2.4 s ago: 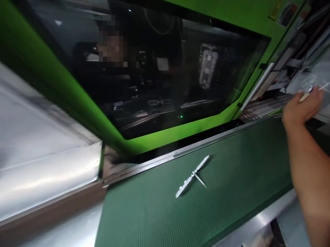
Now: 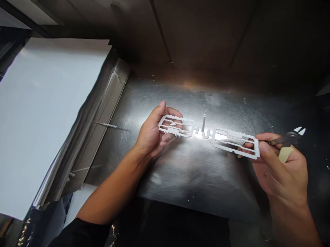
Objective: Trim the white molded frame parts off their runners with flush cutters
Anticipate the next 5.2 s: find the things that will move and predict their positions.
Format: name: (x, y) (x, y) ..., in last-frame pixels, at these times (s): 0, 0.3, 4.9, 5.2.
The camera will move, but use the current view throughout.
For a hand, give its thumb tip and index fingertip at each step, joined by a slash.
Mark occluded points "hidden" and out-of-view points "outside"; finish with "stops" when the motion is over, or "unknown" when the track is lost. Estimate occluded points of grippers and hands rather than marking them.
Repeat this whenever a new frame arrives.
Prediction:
white molded frame part: (176, 126) (174, 129) (191, 139) (186, 134)
white molded frame part: (235, 143) (239, 148) (221, 181) (218, 174)
curvy white plastic runner: (203, 132) (204, 136) (211, 161) (206, 155)
left hand: (167, 92)/(179, 118) (164, 94)/(178, 120) (171, 111)/(189, 126) (167, 106)/(182, 122)

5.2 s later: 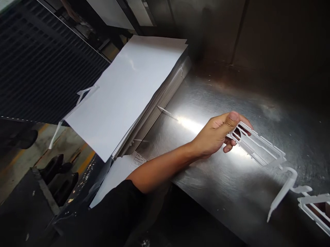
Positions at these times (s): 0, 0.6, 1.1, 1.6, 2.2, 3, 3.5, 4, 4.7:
flush cutters with cream handles: hidden hidden outside outside outside outside outside (302, 183) (289, 178)
white molded frame part: (258, 145) (243, 137) (234, 133) (239, 136) (234, 130) (236, 128) (253, 144) (243, 132) (245, 144)
white molded frame part: (317, 211) (297, 169) (299, 167) outside (318, 176) (309, 167) outside (325, 137) outside
curvy white plastic runner: (291, 180) (273, 152) (267, 150) (265, 152) (266, 145) (265, 146) (286, 157) (274, 134) (282, 149)
left hand: (250, 112)/(250, 131) (235, 94)/(253, 122) (235, 97)/(265, 128) (249, 112)/(241, 134) (239, 99)/(246, 126) (235, 95)/(250, 123) (245, 138)/(251, 131) (262, 140)/(250, 127) (267, 151)/(257, 139)

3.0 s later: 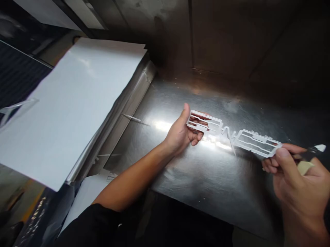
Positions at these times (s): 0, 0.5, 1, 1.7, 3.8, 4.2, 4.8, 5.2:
flush cutters with cream handles: (310, 155) (276, 156) (251, 157) (243, 155) (243, 150) (248, 153) (244, 155) (243, 155)
white molded frame part: (204, 123) (221, 134) (210, 126) (213, 135) (225, 142) (225, 142) (222, 145) (221, 145)
white molded frame part: (258, 143) (283, 149) (262, 119) (274, 133) (289, 145) (289, 145) (287, 150) (286, 151)
curvy white plastic runner: (228, 134) (244, 140) (233, 123) (239, 134) (253, 142) (253, 142) (249, 146) (249, 147)
left hand: (191, 95)/(210, 117) (209, 130)/(213, 124) (217, 130)/(212, 121) (222, 138)/(217, 129) unknown

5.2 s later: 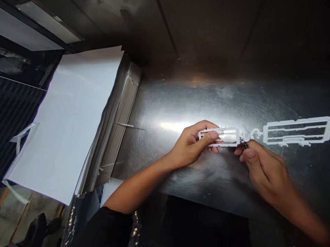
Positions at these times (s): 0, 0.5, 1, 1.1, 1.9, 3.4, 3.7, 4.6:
flush cutters with cream handles: (244, 144) (244, 144) (227, 158) (228, 159) (289, 143) (263, 145) (259, 143) (258, 143)
white molded frame part: (219, 137) (218, 137) (197, 169) stops
white molded frame part: (296, 132) (290, 128) (261, 132) (261, 130) (231, 122) (232, 129) (228, 126) (226, 130)
curvy white plastic runner: (252, 134) (251, 133) (253, 135) (253, 135) (256, 139) (271, 129) (265, 122) (266, 129)
left hand: (224, 135)/(220, 136) (223, 136)/(221, 137) (262, 147)/(236, 149) (265, 145)/(232, 147) (238, 149)/(230, 136) (219, 125)/(215, 139) (219, 125)/(216, 137) (224, 129)/(226, 140)
right hand: (246, 148)/(243, 163) (243, 148)/(247, 162) (222, 167)/(226, 163) (223, 168)/(230, 168) (260, 141)/(257, 141) (260, 147)/(262, 120) (258, 148)/(262, 120) (255, 145)/(265, 114)

